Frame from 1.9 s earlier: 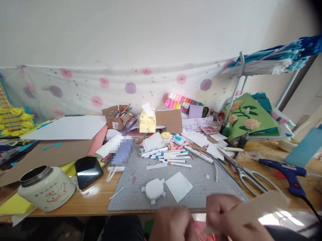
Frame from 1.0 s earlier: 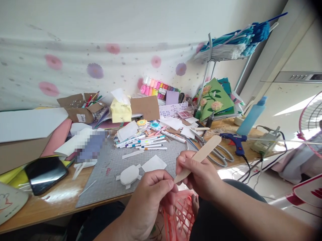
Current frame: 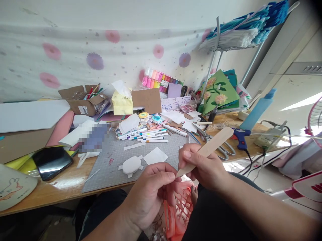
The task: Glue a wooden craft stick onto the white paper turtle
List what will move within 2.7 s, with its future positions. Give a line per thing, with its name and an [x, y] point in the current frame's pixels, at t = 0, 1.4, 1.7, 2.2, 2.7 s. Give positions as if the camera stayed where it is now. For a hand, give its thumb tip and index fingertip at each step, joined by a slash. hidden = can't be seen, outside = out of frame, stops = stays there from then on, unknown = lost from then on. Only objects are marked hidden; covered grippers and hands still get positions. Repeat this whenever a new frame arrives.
wooden craft stick: [205, 151] [195, 163] [192, 157] [191, 154] [189, 149]
left hand: [175, 175]/[177, 181] [160, 182]/[159, 183] [163, 183]/[162, 182] [162, 179]/[162, 182] [164, 183]/[164, 183]
right hand: [183, 152]/[184, 167] [165, 189]/[166, 181] [165, 178]/[167, 177] [166, 174]/[169, 175] [171, 156]/[170, 160]

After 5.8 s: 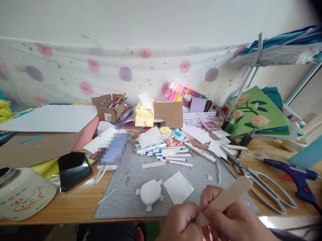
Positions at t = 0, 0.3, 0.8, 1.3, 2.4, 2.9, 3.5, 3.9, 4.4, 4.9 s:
wooden craft stick: [224, 199] [221, 187] [221, 191] [218, 193] [217, 187] [213, 184] [207, 185] [211, 183] [209, 185] [211, 186]
left hand: [203, 228]/[208, 231] [208, 214]/[210, 227] [209, 226]/[216, 230] [205, 234]/[213, 234] [195, 216]/[205, 225] [203, 213]/[204, 225] [207, 229]/[207, 227] [203, 216]/[204, 232] [198, 226]/[204, 234] [202, 225]/[208, 236]
right hand: [198, 207]/[203, 209] [202, 205]/[202, 201] [208, 205]/[206, 201] [204, 209]/[204, 202] [201, 198]/[207, 200] [197, 184]/[207, 201] [193, 189]/[199, 202] [197, 186]/[201, 196] [195, 189]/[201, 201] [197, 191]/[203, 203]

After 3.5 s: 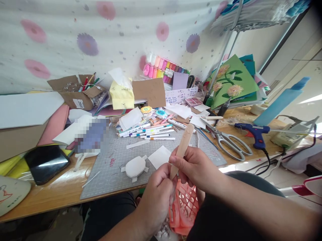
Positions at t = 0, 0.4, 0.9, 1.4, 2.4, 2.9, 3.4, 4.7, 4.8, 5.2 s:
wooden craft stick: [182, 151] [185, 149] [184, 151] [185, 152] [190, 150] [192, 156] [197, 166] [221, 147] [220, 146] [213, 145]
left hand: [180, 185]/[180, 183] [178, 176]/[178, 188] [174, 184]/[178, 189] [177, 183]/[181, 189] [179, 187]/[182, 189] [179, 181]/[175, 189] [176, 191]/[177, 195] unknown
right hand: [169, 157]/[174, 167] [172, 154]/[176, 161] [171, 157]/[176, 166] [173, 158]/[177, 166] [177, 153]/[182, 161] [181, 153]/[182, 163] [183, 164]/[187, 171] [207, 142]/[208, 148] [206, 141]/[206, 147] [201, 144]/[197, 147]

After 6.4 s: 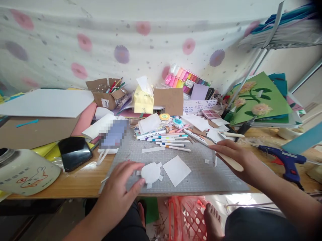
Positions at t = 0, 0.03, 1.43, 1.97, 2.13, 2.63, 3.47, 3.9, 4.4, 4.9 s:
wooden craft stick: [225, 157] [222, 154] [205, 133] stops
white paper turtle: [150, 173] [150, 173] [150, 173] [150, 173] [150, 173] [150, 173] [150, 173] [155, 173] [167, 145] [166, 143]
narrow white paper strip: [153, 149] [153, 149] [170, 145] [174, 143] [176, 143] [179, 144] [173, 148] [178, 155] [192, 145] [174, 141]
white paper square: [177, 171] [177, 171] [177, 171] [177, 171] [177, 171] [177, 171] [177, 171] [178, 169] [189, 156] [189, 156]
left hand: [142, 180]/[146, 169] [142, 177]/[144, 166] [173, 151]/[171, 152] [171, 142]/[169, 148] [168, 141]/[165, 149] [167, 143]/[162, 150] [160, 161]/[154, 154] [148, 181]/[151, 165] [166, 144]/[165, 142] [163, 143]/[168, 140]
right hand: [222, 158]/[207, 148] [222, 156]/[207, 146] [181, 142]/[182, 146] [183, 142]/[185, 146] [185, 141]/[188, 147] [192, 141]/[196, 146] [176, 150]/[177, 153] [181, 156]/[182, 160] [195, 147]/[195, 151] [174, 141]/[178, 152]

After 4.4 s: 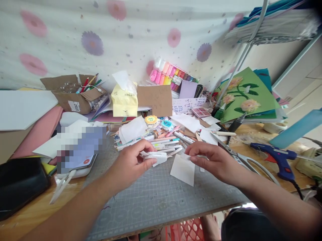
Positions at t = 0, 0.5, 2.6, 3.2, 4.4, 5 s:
white paper turtle: [155, 157] [154, 156] [160, 156] [162, 158] [156, 161] [156, 161]
narrow white paper strip: [185, 157] [163, 156] hidden hidden hidden hidden
blue hot glue gun: [278, 157] [278, 157] [296, 147] [210, 153] [213, 168] [217, 173]
left hand: [153, 158]/[152, 155] [150, 158]/[155, 155] [149, 161]/[160, 159] [150, 162]/[163, 164] [154, 171]/[163, 167] [153, 170]/[164, 166]
right hand: [190, 159]/[190, 164] [163, 158]/[168, 171] [291, 157]/[294, 154] [202, 169]/[199, 162] [205, 180]/[201, 164] [207, 180]/[207, 181]

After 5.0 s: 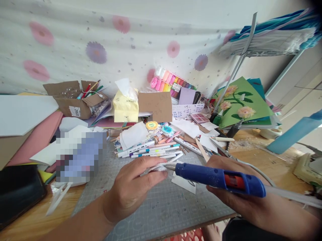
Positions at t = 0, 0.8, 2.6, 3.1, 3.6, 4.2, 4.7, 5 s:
white paper turtle: [158, 167] [162, 163] [159, 154] [158, 153] [161, 156] [163, 163] [158, 160] [155, 162]
blue hot glue gun: [220, 179] [226, 169] [262, 148] [272, 148] [271, 151] [284, 161] stops
left hand: [156, 177]/[167, 173] [153, 168]/[164, 169] [147, 159]/[154, 156] [147, 160]/[155, 157] [151, 162]/[158, 159] [157, 162]/[164, 160] [154, 163]/[153, 156] [152, 164]/[154, 161]
right hand: [211, 186]/[211, 188] [212, 178]/[211, 177] [255, 149]/[256, 151] [263, 152]/[266, 152] [265, 154]/[275, 165] [169, 173]/[166, 167] [173, 158]/[170, 161] [168, 159]/[164, 162]

